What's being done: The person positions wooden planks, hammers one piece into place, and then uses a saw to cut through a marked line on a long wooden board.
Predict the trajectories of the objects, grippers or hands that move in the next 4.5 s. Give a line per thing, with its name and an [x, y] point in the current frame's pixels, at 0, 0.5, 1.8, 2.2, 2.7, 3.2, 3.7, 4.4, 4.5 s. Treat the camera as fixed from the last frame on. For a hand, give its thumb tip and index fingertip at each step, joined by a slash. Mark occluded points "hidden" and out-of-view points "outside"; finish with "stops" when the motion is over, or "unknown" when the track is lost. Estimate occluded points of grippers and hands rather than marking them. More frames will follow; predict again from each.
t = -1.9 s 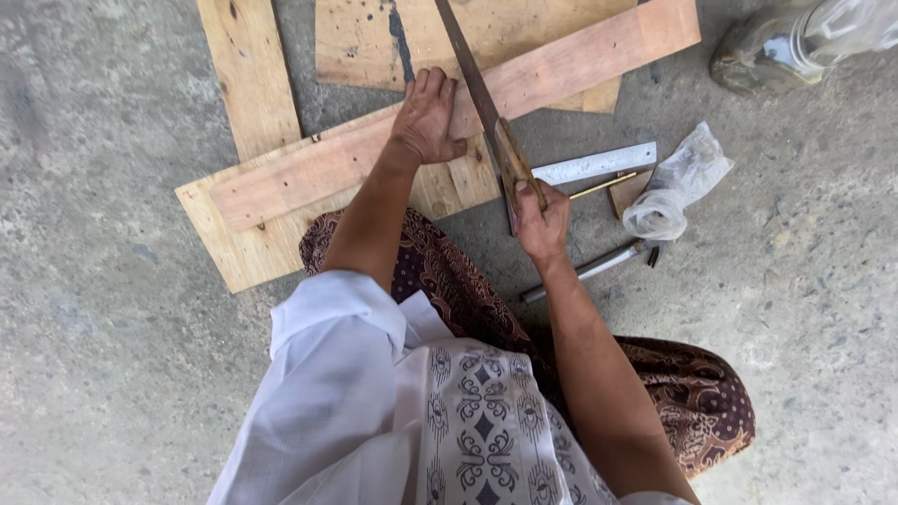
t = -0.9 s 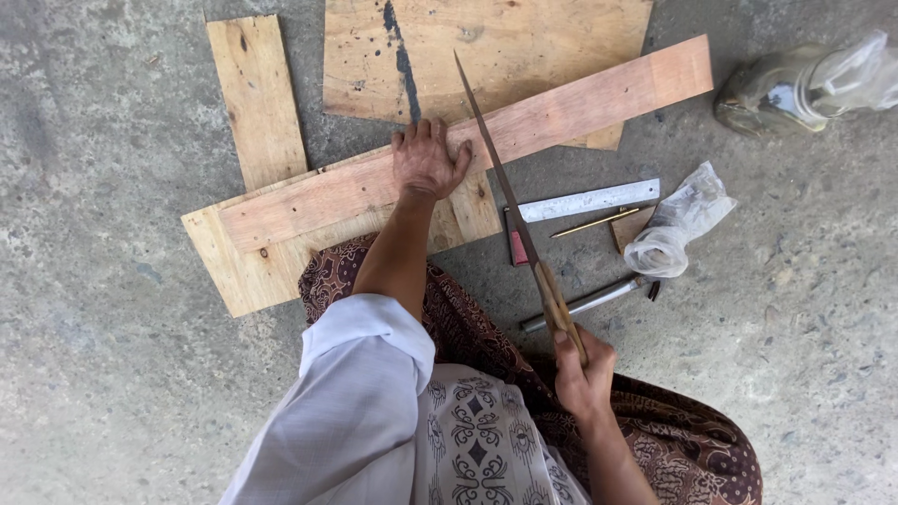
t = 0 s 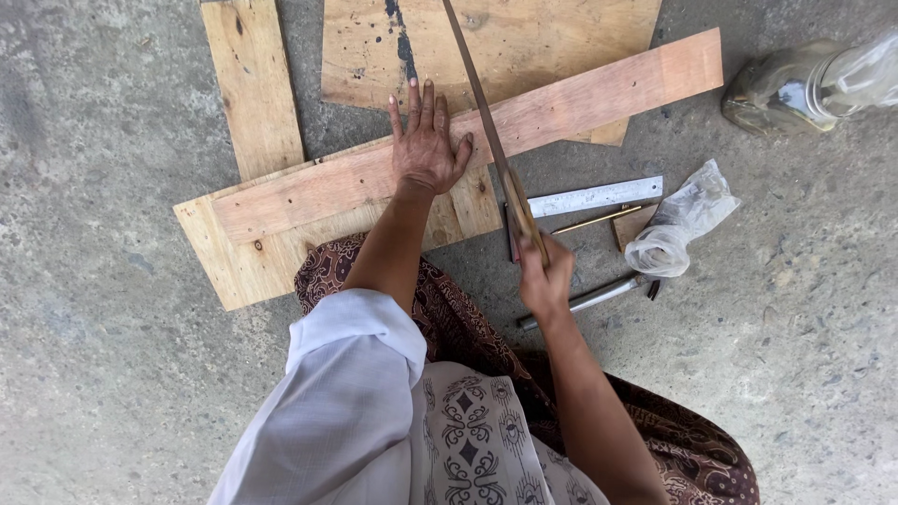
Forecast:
hand saw with wooden handle: [495, 144] [483, 101] [501, 169] [494, 153] [502, 165] [501, 159] [492, 130] [498, 167] [479, 95]
right hand: [528, 241]/[525, 266] [516, 205]/[515, 229] [542, 294]/[537, 312] [535, 284]/[529, 297] [535, 295]/[529, 294] [538, 289]/[533, 292] [531, 271]/[525, 278] [535, 282]/[528, 274] [506, 205]/[508, 216]

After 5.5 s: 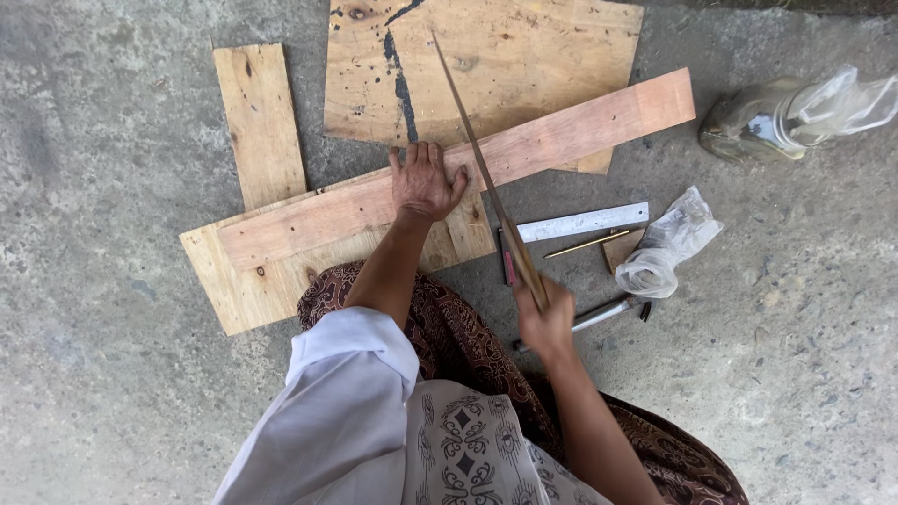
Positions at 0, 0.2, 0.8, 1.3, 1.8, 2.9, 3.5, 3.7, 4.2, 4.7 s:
hand saw with wooden handle: [487, 178] [473, 137] [481, 171] [475, 161] [470, 138] [476, 174] [501, 211] [477, 159] [495, 214] [501, 233]
right hand: [523, 283]/[517, 293] [504, 244]/[506, 265] [511, 273]/[506, 288] [507, 268]/[506, 287] [497, 234]/[500, 252] [510, 273]/[509, 289] [548, 323]/[541, 345] [512, 254]/[512, 278] [536, 319]/[528, 323] [545, 334]/[536, 348]

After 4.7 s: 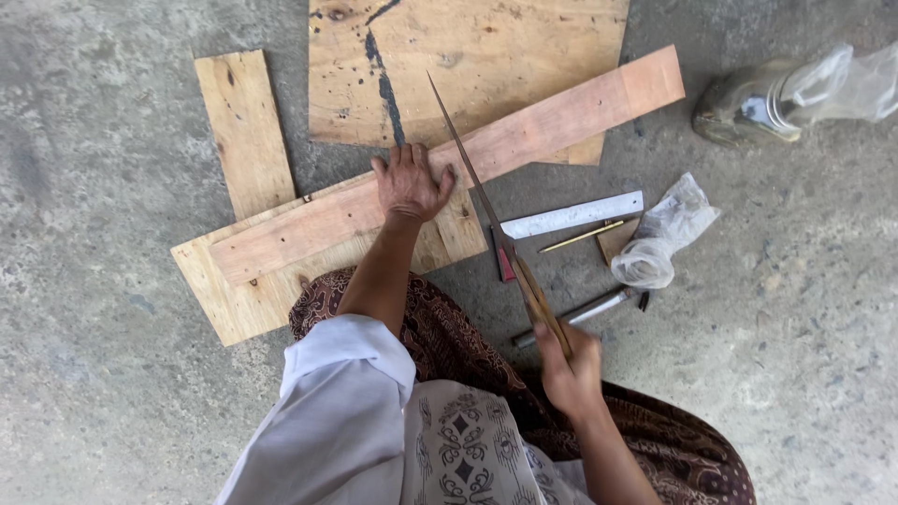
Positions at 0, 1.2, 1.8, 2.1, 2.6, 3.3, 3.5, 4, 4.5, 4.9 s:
hand saw with wooden handle: [495, 224] [460, 134] [475, 141] [500, 218] [504, 233] [472, 146] [480, 162] [478, 172] [467, 136] [472, 154]
right hand: [542, 326]/[534, 339] [497, 225]/[501, 251] [508, 229]/[513, 258] [537, 313]/[535, 334] [544, 321]/[537, 328] [508, 231]/[508, 257] [512, 258]/[512, 284] [511, 267]/[510, 290] [498, 227]/[501, 256] [512, 246]/[512, 274]

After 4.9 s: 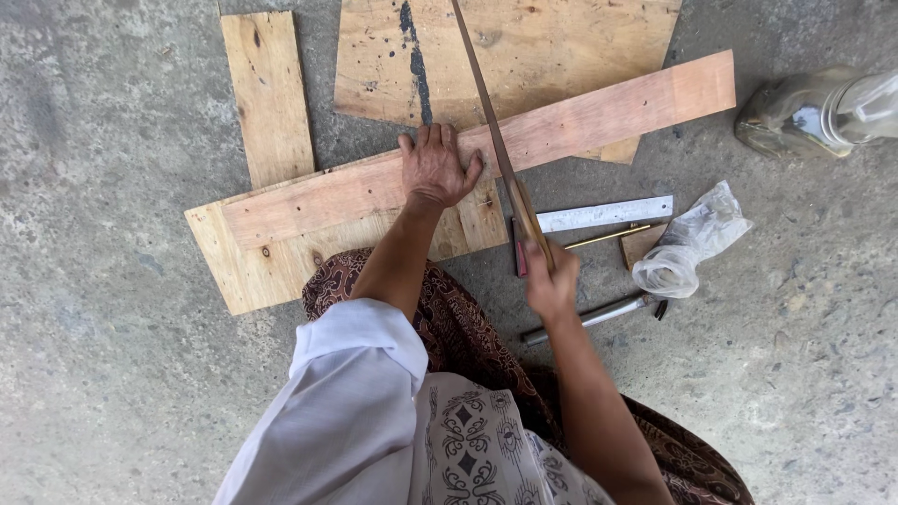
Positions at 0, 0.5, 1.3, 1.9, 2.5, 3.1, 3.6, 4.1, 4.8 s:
hand saw with wooden handle: [498, 142] [507, 154] [500, 170] [510, 179] [510, 189] [520, 219] [508, 178] [499, 151] [512, 188]
right hand: [533, 240]/[531, 269] [546, 254]/[543, 284] [535, 270]/[534, 295] [550, 292]/[541, 312] [552, 323]/[547, 336] [558, 347]/[547, 349] [543, 297]/[537, 317] [528, 257]/[529, 285] [547, 308]/[547, 329]

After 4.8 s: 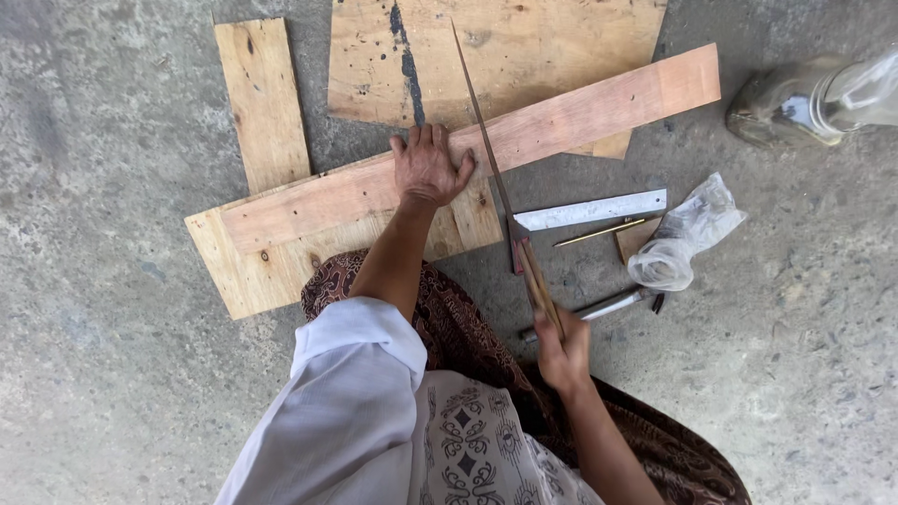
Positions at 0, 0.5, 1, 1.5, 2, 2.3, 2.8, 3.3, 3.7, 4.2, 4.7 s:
hand saw with wooden handle: [504, 196] [495, 171] [497, 153] [489, 118] [477, 108] [519, 240] [517, 220] [500, 171] [486, 124] [498, 155] [501, 171]
right hand: [540, 314]/[541, 334] [531, 285]/[521, 296] [527, 253]/[526, 277] [515, 220]/[518, 242] [511, 220]/[510, 235] [562, 357]/[548, 348] [557, 338]/[550, 359] [533, 278]/[532, 305] [526, 223]/[523, 255] [531, 264]/[538, 267] [542, 283]/[542, 307]

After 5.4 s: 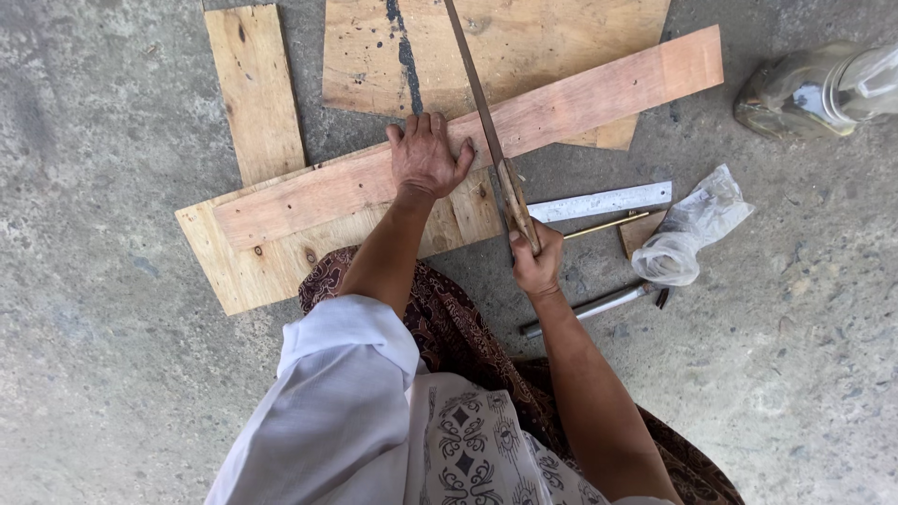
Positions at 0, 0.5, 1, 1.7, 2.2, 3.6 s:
hand saw with wooden handle: [488, 128] [484, 119] [484, 122] [485, 122] [488, 129] [511, 206]
right hand: [519, 233]/[521, 252] [519, 226]/[520, 254] [529, 224]/[527, 252] [519, 232]/[522, 255] [519, 234]/[524, 260] [562, 329]/[559, 351]

